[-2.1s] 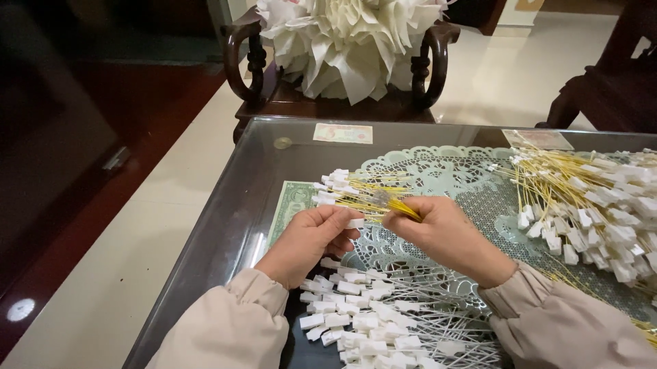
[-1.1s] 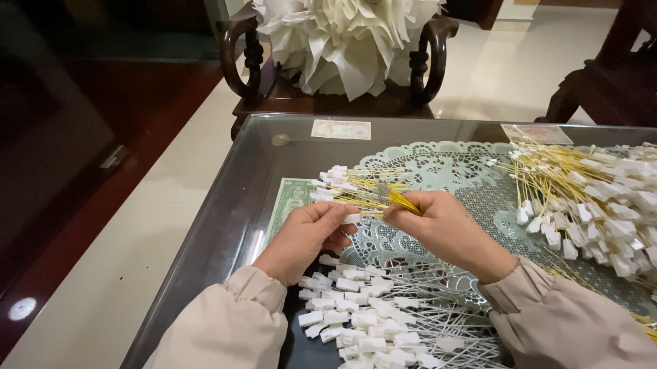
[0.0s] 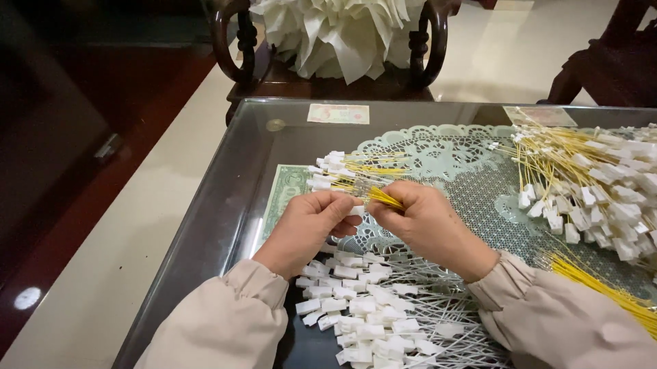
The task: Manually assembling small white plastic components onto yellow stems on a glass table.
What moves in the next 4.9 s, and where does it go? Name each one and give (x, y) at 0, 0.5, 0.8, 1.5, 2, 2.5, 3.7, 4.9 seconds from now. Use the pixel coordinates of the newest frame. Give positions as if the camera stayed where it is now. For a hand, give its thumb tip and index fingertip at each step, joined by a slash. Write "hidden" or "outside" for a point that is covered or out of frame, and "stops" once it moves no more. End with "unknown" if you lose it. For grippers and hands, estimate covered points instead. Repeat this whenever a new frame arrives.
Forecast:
bundle of yellow wires: (383, 197) (467, 122) (407, 159) (378, 195) (384, 191) (381, 195) (390, 192) (390, 196)
white plastic connector with wire: (356, 210) (323, 188) hidden hidden hidden hidden hidden hidden
white plastic connector with wire: hidden (326, 248) (333, 236) (351, 205) (352, 204) (355, 203) (348, 203) (348, 205)
left hand: (351, 199)/(361, 201) (323, 193)/(323, 182) (332, 255)/(332, 236) (350, 211)/(355, 199) (352, 208)/(356, 205) (356, 207)/(357, 203) (339, 198)/(350, 191) (342, 199)/(348, 188)
right hand: (378, 209)/(374, 214) (453, 128)/(431, 143) (404, 168)/(397, 191) (379, 206)/(380, 224) (374, 210)/(374, 219) (376, 208)/(375, 219) (380, 210)/(377, 215) (382, 215)/(383, 226)

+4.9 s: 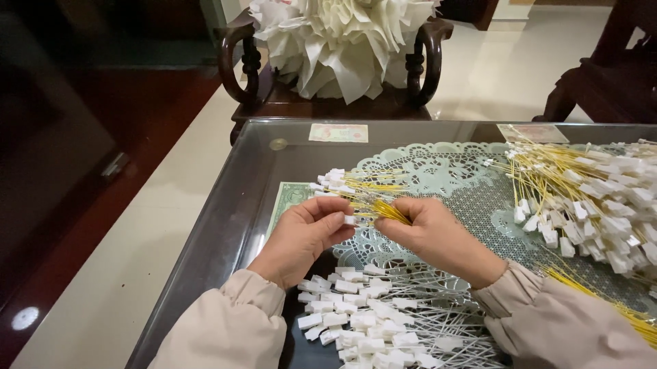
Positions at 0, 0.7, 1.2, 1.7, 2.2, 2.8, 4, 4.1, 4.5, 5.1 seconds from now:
bundle of yellow wires: (389, 211) (391, 211) (387, 215) (385, 215) (382, 216) (434, 159) (397, 181) (391, 195) (380, 212) (375, 212)
white plastic connector with wire: (349, 219) (351, 221) (356, 226) (357, 224) (359, 227) (336, 213) hidden hidden hidden hidden
white plastic connector with wire: hidden hidden hidden hidden hidden (345, 270) (345, 270) (345, 270) (351, 270) (352, 227)
left hand: (343, 214)/(349, 204) (346, 217)/(350, 205) (351, 223)/(353, 211) (351, 222)/(351, 211) (353, 225)/(351, 214) (336, 214)/(333, 206) (351, 244)/(362, 239) (339, 255)/(348, 247) (348, 274)/(351, 264) (347, 230)/(354, 225)
right hand: (381, 229)/(383, 240) (383, 228)/(383, 240) (383, 234)/(381, 244) (385, 228)/(378, 236) (381, 231)/(375, 239) (423, 159)/(407, 170) (393, 188)/(397, 209) (386, 207)/(388, 221) (379, 221)/(378, 232) (379, 216)/(375, 230)

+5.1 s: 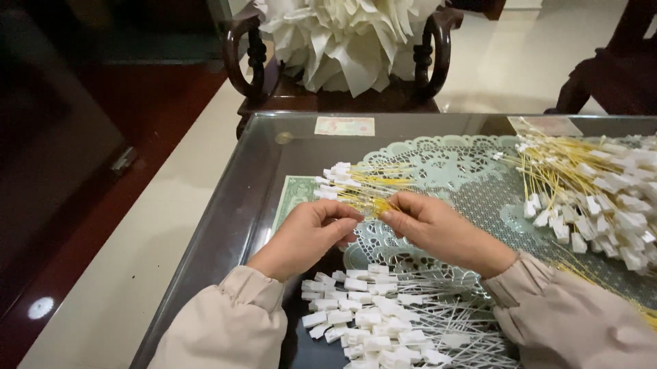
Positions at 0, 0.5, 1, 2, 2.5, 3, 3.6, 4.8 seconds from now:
bundle of yellow wires: (382, 206) (391, 208) (401, 203) (395, 204) (390, 206) (386, 203) (427, 161) (379, 208)
left hand: (353, 225)/(360, 219) (364, 226)/(364, 219) (347, 211)/(356, 206) (350, 203)/(356, 212) (354, 206)/(357, 215) (354, 202)/(354, 211) (384, 273)/(383, 262) (362, 209)/(364, 207)
right hand: (386, 211)/(382, 224) (383, 224)/(383, 234) (387, 219)/(388, 229) (392, 219)/(385, 221) (388, 222)/(379, 223) (389, 215)/(377, 220) (416, 165)/(403, 179) (380, 215)/(375, 227)

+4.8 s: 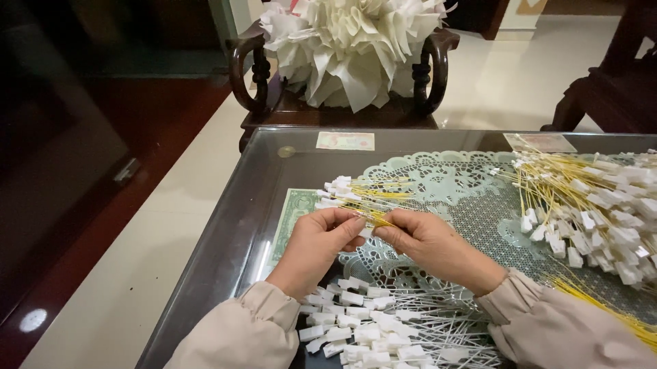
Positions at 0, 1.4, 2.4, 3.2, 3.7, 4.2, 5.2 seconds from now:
bundle of yellow wires: (380, 220) (397, 212) (404, 210) (397, 215) (391, 219) (448, 164) (376, 225)
white plastic connector with wire: (364, 232) (364, 228) (356, 221) (361, 225) (366, 230) (332, 214) hidden
left hand: (363, 221)/(365, 219) (362, 220)/(365, 216) (347, 216)/(357, 212) (351, 217)/(360, 216) (359, 221)/(365, 221) (339, 220)/(339, 206) (359, 230)/(359, 222)
right hand: (380, 227)/(375, 238) (381, 227)/(375, 234) (393, 227)/(388, 230) (394, 232)/(388, 234) (384, 235)/(383, 239) (431, 169)/(416, 173) (374, 232)/(384, 257)

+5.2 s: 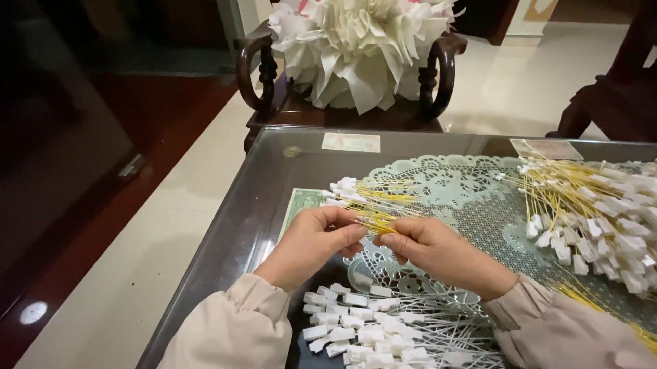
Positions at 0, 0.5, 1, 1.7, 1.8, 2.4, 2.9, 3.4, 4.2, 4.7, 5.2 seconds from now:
bundle of yellow wires: (382, 227) (393, 219) (392, 220) (387, 224) (387, 223) (400, 214) (407, 214) (403, 217) (396, 223) (400, 202) (400, 193)
white plastic connector with wire: (364, 234) (366, 238) (368, 238) (369, 238) (369, 238) (360, 222) (358, 220) (362, 224) (367, 229) (361, 221) hidden
left hand: (364, 232)/(364, 224) (367, 229)/(368, 229) (371, 229)/(369, 227) (368, 229)/(371, 232) (367, 230)/(370, 232) (357, 222)/(365, 217) (348, 217)/(358, 212) (352, 217)/(360, 217) (360, 221)/(363, 224) (353, 216)/(355, 215) (361, 285)/(368, 273)
right hand: (380, 234)/(389, 259) (384, 225)/(385, 243) (384, 233)/(383, 245) (376, 237)/(375, 243) (376, 234)/(378, 242) (387, 232)/(385, 240) (392, 233)/(387, 238) (395, 235)/(389, 236) (391, 237)/(384, 235) (401, 217)/(389, 224) (405, 201)/(399, 222)

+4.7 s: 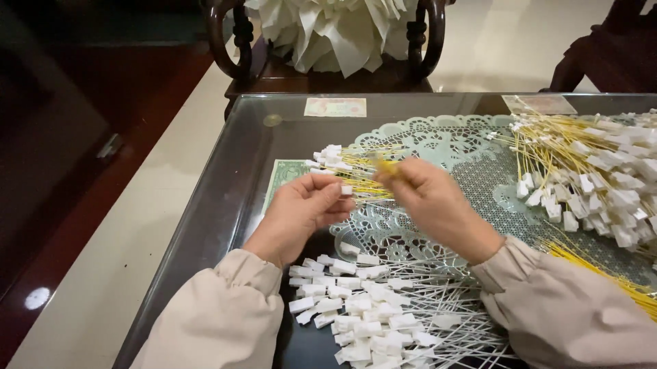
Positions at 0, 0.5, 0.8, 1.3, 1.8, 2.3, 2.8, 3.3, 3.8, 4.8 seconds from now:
bundle of yellow wires: (386, 167) (386, 158) (372, 187) (366, 190) (384, 185) (389, 184) (384, 187) (378, 193) (374, 195) (372, 186)
white plastic connector with wire: (349, 249) (354, 248) (354, 231) (354, 203) (346, 198) (342, 194) (345, 195) (350, 199) (353, 202) hidden
white plastic connector with wire: (368, 259) (368, 259) (368, 259) (368, 259) (368, 259) (368, 259) (368, 259) (368, 259) (368, 259) (346, 199)
left hand: (337, 185)/(340, 184) (349, 256)/(355, 243) (348, 219)/(355, 208) (350, 199)/(350, 201) (345, 191)/(348, 193) (337, 183)/(343, 189) (339, 184)/(345, 189) (344, 190)/(348, 196) (346, 194)/(346, 199) (354, 199)/(352, 192)
right hand: (388, 183)/(375, 191) (391, 166)/(386, 189) (375, 192)/(374, 215) (373, 201)/(368, 212) (376, 198)/(372, 205) (380, 199)/(376, 204) (380, 201)/(375, 200) (381, 203)/(370, 201) (376, 205)/(365, 207) (372, 189)/(384, 219)

